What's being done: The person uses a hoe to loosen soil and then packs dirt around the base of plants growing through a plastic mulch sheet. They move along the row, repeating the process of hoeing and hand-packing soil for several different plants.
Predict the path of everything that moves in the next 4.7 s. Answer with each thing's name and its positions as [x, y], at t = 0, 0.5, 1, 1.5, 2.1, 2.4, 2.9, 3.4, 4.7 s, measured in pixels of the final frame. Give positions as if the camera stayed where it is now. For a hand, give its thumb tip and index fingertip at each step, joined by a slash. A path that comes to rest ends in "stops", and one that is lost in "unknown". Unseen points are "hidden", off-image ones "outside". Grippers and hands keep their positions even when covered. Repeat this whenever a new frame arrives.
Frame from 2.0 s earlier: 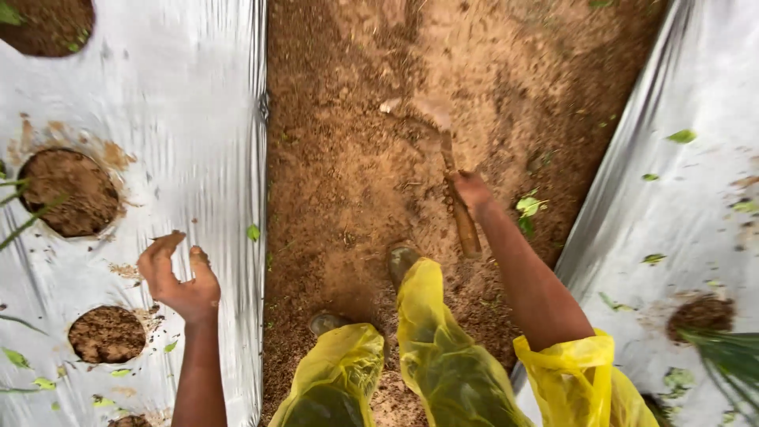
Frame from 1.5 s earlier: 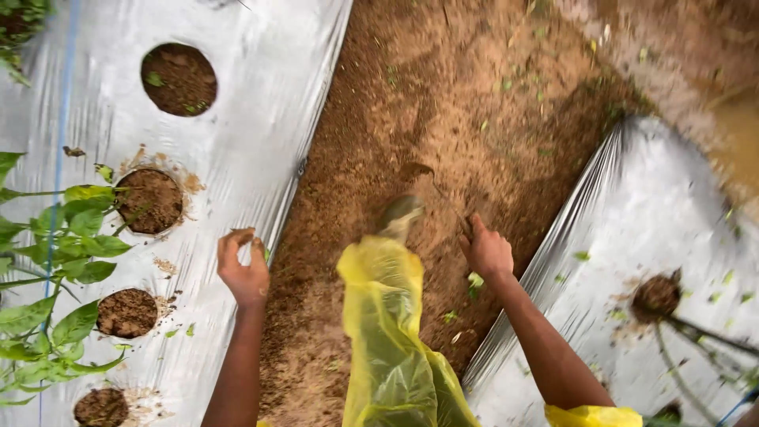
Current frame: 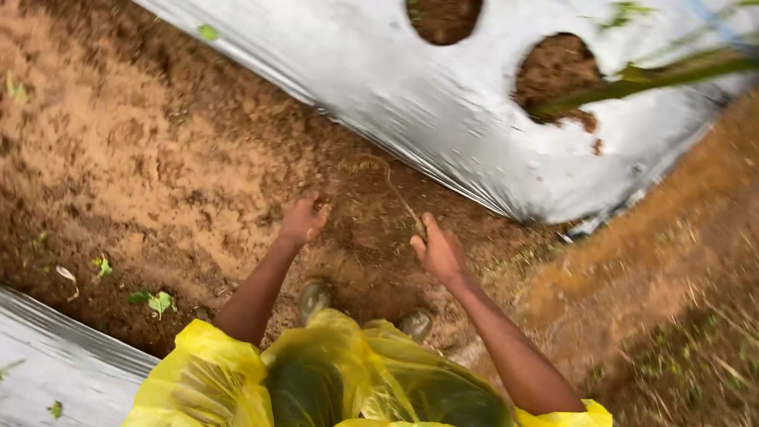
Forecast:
wooden-handled sickle hoe: [410, 211] [360, 125] [414, 189] [392, 199] [341, 169] [350, 150] [352, 170] [400, 197] [423, 224]
left hand: [331, 208]/[319, 196] [285, 159]/[272, 147] [305, 158]/[299, 143] [310, 159]/[306, 145] [267, 152]/[259, 140] [277, 150]/[269, 138] [282, 144]/[273, 129] [297, 141]/[293, 128] [324, 155]/[320, 142]
right hand: [413, 238]/[425, 216] [357, 164]/[357, 161] [389, 220]/[392, 206] [387, 230]/[389, 221] [339, 200]/[343, 189] [345, 184]/[346, 175] [348, 201]/[363, 183] [389, 228]/[387, 215] [410, 252]/[418, 238]

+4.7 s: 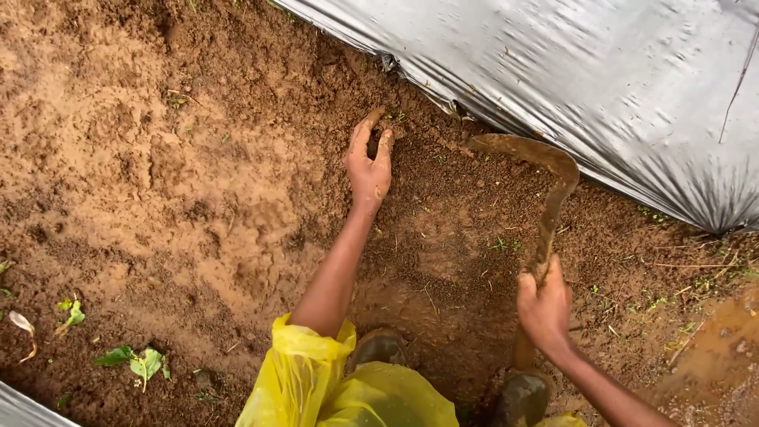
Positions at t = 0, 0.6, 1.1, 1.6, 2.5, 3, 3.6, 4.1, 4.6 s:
wooden-handled sickle hoe: [547, 235] [459, 248] [431, 254] [402, 267] [456, 233] [450, 253] [468, 247] [460, 258] [484, 238]
left hand: [389, 130]/[382, 111] [386, 126]/[384, 104] [368, 132]/[378, 108] [357, 127]/[368, 108] [382, 129]/[382, 106] [382, 130]/[384, 109] [383, 134]/[382, 111] [384, 133]/[384, 112] [363, 129]/[369, 110]
right hand: [529, 282]/[537, 258] [420, 262]/[435, 258] [397, 264]/[421, 269] [371, 299]/[376, 282] [414, 256]/[443, 240] [407, 280]/[435, 262] [430, 270]/[454, 253] [430, 289]/[464, 275] [473, 274]/[475, 260]

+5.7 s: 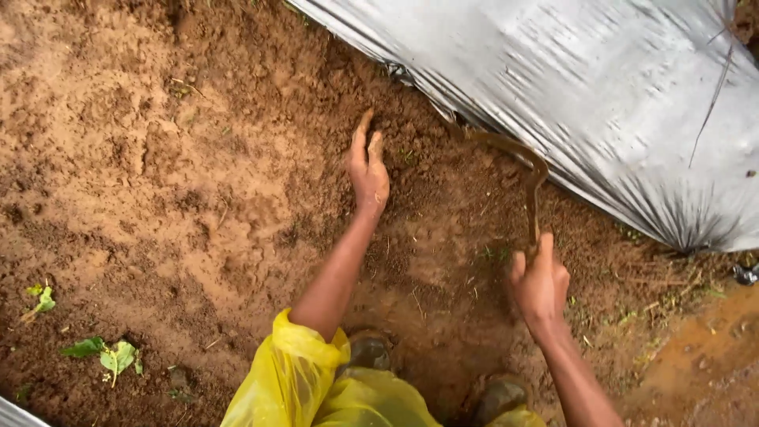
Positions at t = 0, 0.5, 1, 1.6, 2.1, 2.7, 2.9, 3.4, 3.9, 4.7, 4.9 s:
wooden-handled sickle hoe: [533, 219] [468, 179] [494, 220] [500, 257] [497, 255] stops
double handful of brown soil: hidden [400, 153] [400, 153] [400, 153] [378, 160] [372, 156] [367, 171] [383, 65] outside outside outside
left hand: [375, 132]/[372, 110] [351, 136]/[356, 114] [375, 130]/[371, 109] [400, 148]/[406, 132] [363, 165]/[369, 147] [365, 162]/[375, 146] [353, 167]/[369, 152] [352, 45]/[388, 21] outside outside outside
right hand: [516, 258]/[527, 248] [475, 209]/[478, 192] [484, 257]/[484, 241] [511, 294]/[518, 267] [392, 168]/[384, 136] [386, 157]/[381, 138] [383, 166]/[378, 147] [393, 10]/[404, 8] outside outside outside

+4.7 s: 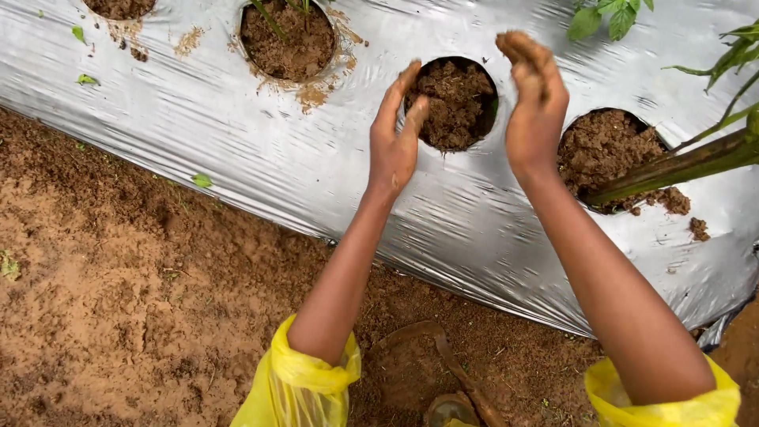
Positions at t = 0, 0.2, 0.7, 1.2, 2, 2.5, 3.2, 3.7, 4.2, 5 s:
double handful of brown soil: [452, 101] [439, 98] [432, 103] [431, 104] [429, 105] [450, 105] stops
left hand: [425, 99]/[416, 62] [419, 152]/[420, 137] [406, 157]/[412, 146] [398, 163]/[408, 150] [357, 162]/[366, 146] [262, 177]/[262, 167] [242, 291]/[230, 280] [293, 300]/[286, 284] [286, 307]/[286, 292] [254, 311]/[254, 296]
right hand: [519, 65]/[511, 38] [445, 164]/[441, 112] [440, 128]/[454, 73] [436, 142]/[434, 100] [416, 145]/[424, 92] [345, 280]/[333, 254] [278, 293]/[266, 271] [328, 330]/[328, 303] [310, 318]/[318, 296] [289, 303]/[283, 283]

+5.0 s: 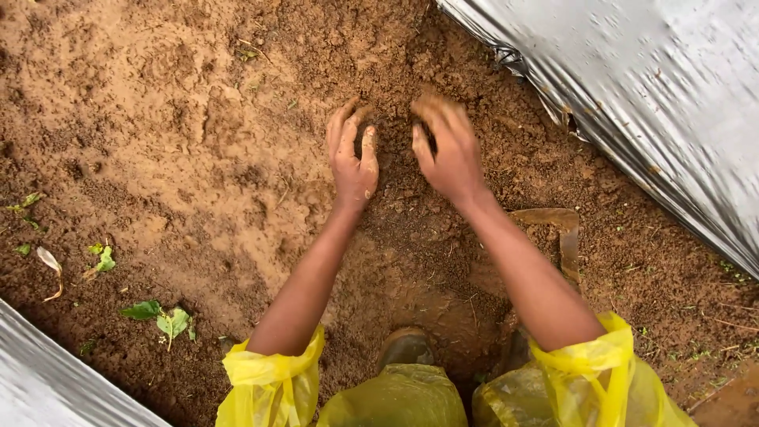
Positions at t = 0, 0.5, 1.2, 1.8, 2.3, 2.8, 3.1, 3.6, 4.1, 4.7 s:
small handful of brown soil: hidden hidden hidden [425, 196] outside outside outside outside outside outside
left hand: [365, 127]/[369, 108] [357, 121]/[357, 102] [354, 124]/[352, 106] [357, 139]/[353, 117] [399, 51]/[408, 20] outside outside outside outside outside
right hand: [415, 131]/[413, 101] [395, 159]/[386, 139] [395, 219]/[376, 172] [426, 219]/[411, 206] outside outside outside outside outside outside

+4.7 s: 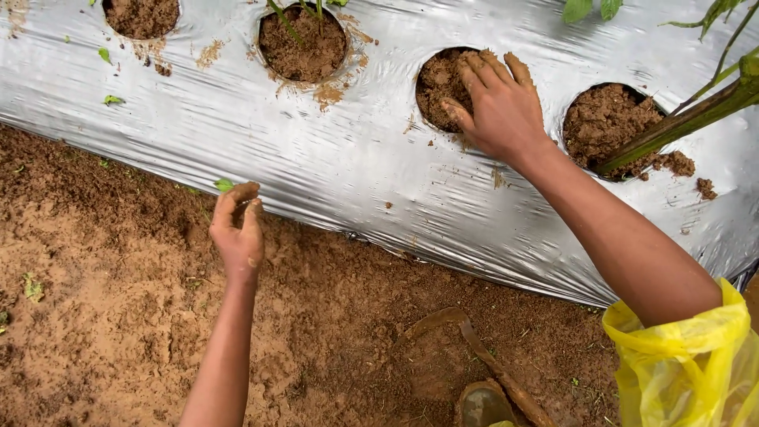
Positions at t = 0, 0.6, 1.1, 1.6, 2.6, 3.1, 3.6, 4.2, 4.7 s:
left hand: [256, 205]/[258, 190] [268, 190]/[268, 181] [253, 192]/[255, 177] [251, 196]/[252, 180] [251, 192]/[253, 179] [243, 192]/[243, 179] [239, 193]/[240, 180] [233, 195]/[235, 182] [229, 196]/[230, 183]
right hand: [445, 106]/[461, 63] [438, 111]/[439, 93] [462, 126]/[465, 84] [442, 99]/[445, 57] [496, 108]/[477, 75] [490, 139]/[486, 118] [485, 134]/[481, 112] [502, 111]/[506, 116] [484, 128]/[494, 123]

